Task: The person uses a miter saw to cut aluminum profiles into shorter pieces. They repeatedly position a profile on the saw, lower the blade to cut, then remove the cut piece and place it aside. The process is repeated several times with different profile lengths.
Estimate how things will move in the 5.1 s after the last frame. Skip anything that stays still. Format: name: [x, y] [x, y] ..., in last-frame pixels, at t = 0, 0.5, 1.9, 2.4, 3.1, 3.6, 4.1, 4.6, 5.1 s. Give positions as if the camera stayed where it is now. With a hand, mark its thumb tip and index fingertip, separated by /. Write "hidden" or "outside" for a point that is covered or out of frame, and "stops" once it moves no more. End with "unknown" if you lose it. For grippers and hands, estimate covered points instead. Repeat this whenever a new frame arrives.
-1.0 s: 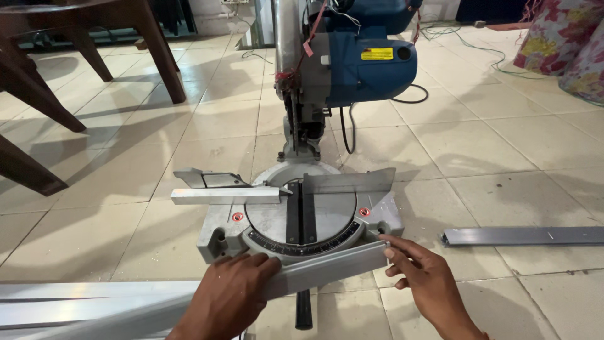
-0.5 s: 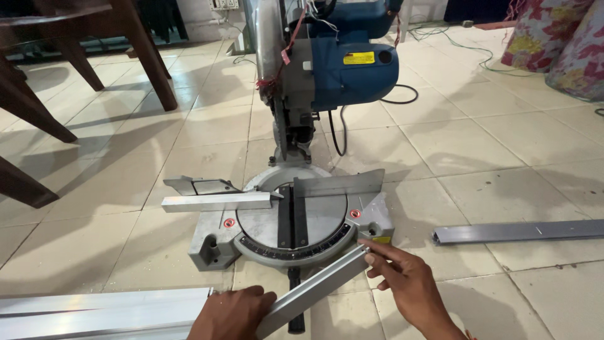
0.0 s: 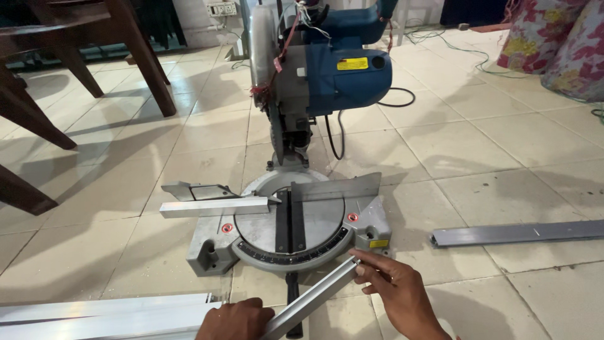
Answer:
long aluminum profile: [288, 318] [288, 291] [227, 277] [237, 274] [239, 288] [259, 304] stops
short aluminum profile piece: [214, 207] [214, 207] [396, 242] [457, 274] stops
left hand: [262, 325]/[266, 320] [267, 309]/[268, 300] [221, 291]/[210, 281] [239, 289]/[237, 282] [233, 309]/[228, 281] [249, 337]/[243, 303] stops
right hand: [362, 269]/[353, 251] [357, 264]/[351, 242] [461, 240]/[462, 239] unknown

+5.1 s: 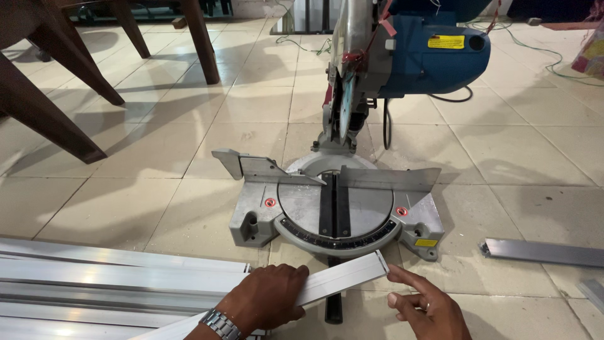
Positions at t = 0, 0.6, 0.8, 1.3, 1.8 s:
right hand: [389, 294]/[393, 270] [388, 293]/[392, 267] [388, 294]/[392, 270] [389, 291]/[394, 268] [391, 288]/[397, 258]

